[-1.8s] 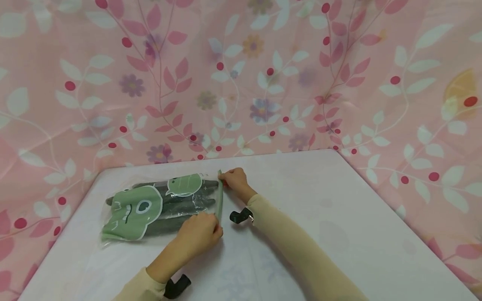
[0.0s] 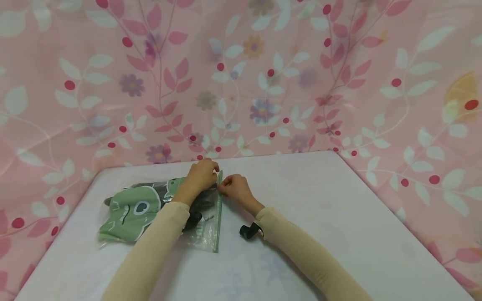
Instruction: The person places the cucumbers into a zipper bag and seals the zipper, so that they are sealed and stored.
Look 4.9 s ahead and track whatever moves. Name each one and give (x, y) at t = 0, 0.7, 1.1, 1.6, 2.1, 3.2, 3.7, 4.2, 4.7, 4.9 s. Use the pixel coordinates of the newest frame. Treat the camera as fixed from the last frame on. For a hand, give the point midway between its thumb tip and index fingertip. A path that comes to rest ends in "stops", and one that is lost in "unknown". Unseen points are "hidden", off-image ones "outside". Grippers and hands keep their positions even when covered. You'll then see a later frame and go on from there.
left hand: (214, 173) (217, 183) (213, 187) (220, 196) (218, 196) (214, 187) (214, 180) (215, 179) (218, 193) (221, 195)

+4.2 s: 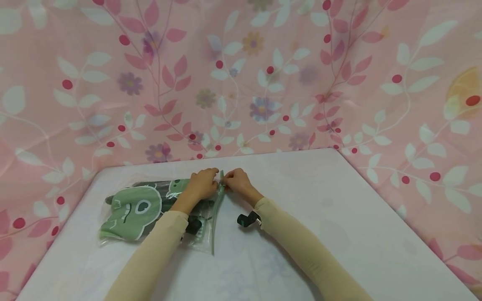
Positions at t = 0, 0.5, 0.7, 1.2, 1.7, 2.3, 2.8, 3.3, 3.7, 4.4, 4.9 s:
left hand: (215, 177) (218, 192) (221, 194) (215, 195) (213, 187) (213, 183) (215, 182) (215, 182) (214, 182) (217, 188) (219, 191)

